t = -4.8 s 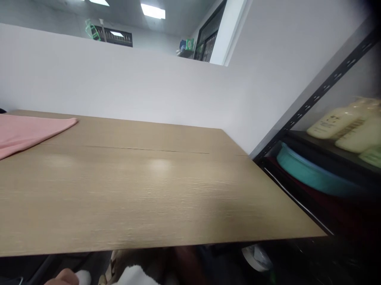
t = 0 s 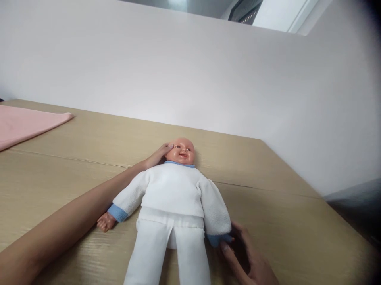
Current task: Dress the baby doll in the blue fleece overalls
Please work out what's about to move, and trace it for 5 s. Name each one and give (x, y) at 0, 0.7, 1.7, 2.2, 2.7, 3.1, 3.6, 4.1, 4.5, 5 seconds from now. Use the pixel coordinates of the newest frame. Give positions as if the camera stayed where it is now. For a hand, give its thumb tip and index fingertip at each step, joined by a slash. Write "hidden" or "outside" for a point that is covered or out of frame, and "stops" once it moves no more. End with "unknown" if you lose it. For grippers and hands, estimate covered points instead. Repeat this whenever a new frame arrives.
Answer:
left hand: (173, 144)/(182, 147) (164, 146)/(164, 144) unknown
right hand: (221, 242)/(219, 223) (227, 234)/(229, 212) outside unknown

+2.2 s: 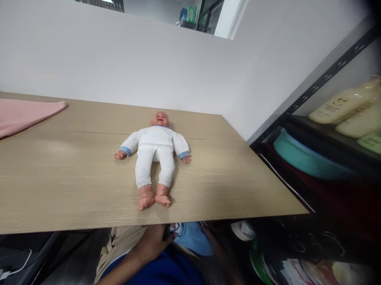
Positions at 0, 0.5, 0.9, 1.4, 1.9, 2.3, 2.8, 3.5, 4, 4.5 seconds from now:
blue fleece overalls: (192, 238) (190, 256) (173, 226) (159, 150) (157, 137) (157, 132) (159, 131) (158, 137) (167, 140) (165, 138)
left hand: (174, 234)/(173, 227) (158, 262)/(153, 261) (169, 233)/(177, 175) (165, 138)/(165, 132) (160, 133)/(160, 124) (161, 123)/(157, 117) (164, 122)/(159, 123) (159, 114)/(157, 118) (156, 135)/(159, 135) (146, 144)/(144, 143)

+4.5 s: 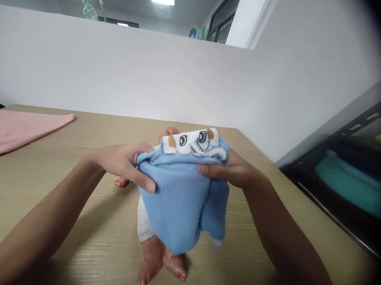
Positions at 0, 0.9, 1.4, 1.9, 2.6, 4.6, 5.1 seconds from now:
blue fleece overalls: (183, 186) (178, 180) (180, 174) (179, 168) (176, 159) (160, 266) (158, 266)
left hand: (152, 190)/(149, 181) (166, 148)/(157, 164) (157, 181)/(155, 178) (166, 160)/(155, 174) (159, 159)/(154, 164) (139, 262)/(136, 248) (135, 264)/(139, 227)
right hand: (192, 172)/(174, 149) (199, 182)/(172, 166) (195, 163)/(170, 152) (197, 181)/(178, 185) (182, 187)/(185, 173) unknown

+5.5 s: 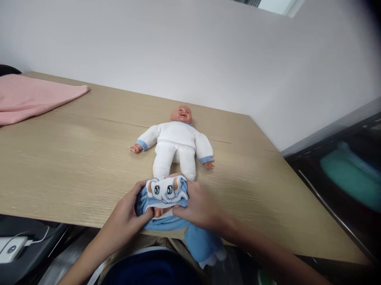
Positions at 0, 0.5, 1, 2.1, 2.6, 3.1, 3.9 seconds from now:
blue fleece overalls: (170, 208) (173, 199) (173, 180) (184, 190) (184, 186) (181, 189) (181, 185)
left hand: (153, 204)/(154, 183) (153, 191)/(154, 176) (155, 179)/(157, 173) (191, 175)/(186, 171) (178, 188)/(182, 182) (188, 173)/(198, 175) (184, 172)/(181, 175)

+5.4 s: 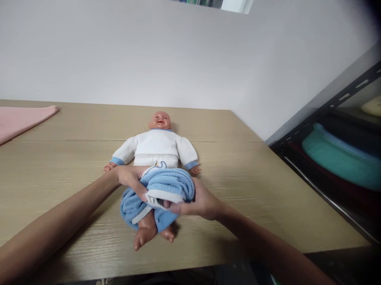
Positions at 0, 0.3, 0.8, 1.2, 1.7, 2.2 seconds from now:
blue fleece overalls: (161, 194) (161, 193) (165, 194) (169, 223) (174, 229) (167, 219)
left hand: (151, 206)/(166, 197) (155, 208)/(171, 198) (173, 190)/(178, 182) (164, 221)/(168, 208) (160, 222)/(173, 202) (173, 210)/(180, 192)
right hand: (168, 210)/(168, 197) (178, 187)/(179, 184) (183, 187)/(182, 177) (177, 227)/(181, 200) (187, 236)/(187, 222) (183, 228)/(189, 208)

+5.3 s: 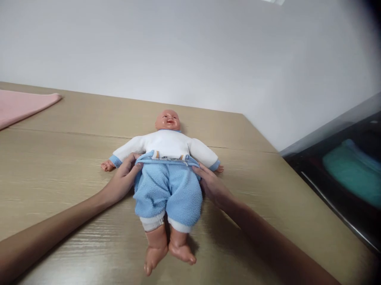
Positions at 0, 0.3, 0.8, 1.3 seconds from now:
blue fleece overalls: (168, 186) (167, 182) (166, 178) (167, 182)
left hand: (146, 161)/(144, 164) (148, 151)/(147, 156) (158, 148)/(159, 145) (145, 151)/(146, 155)
right hand: (191, 165)/(185, 166) (191, 161)/(187, 162) (176, 151)/(176, 147) (195, 159)/(190, 162)

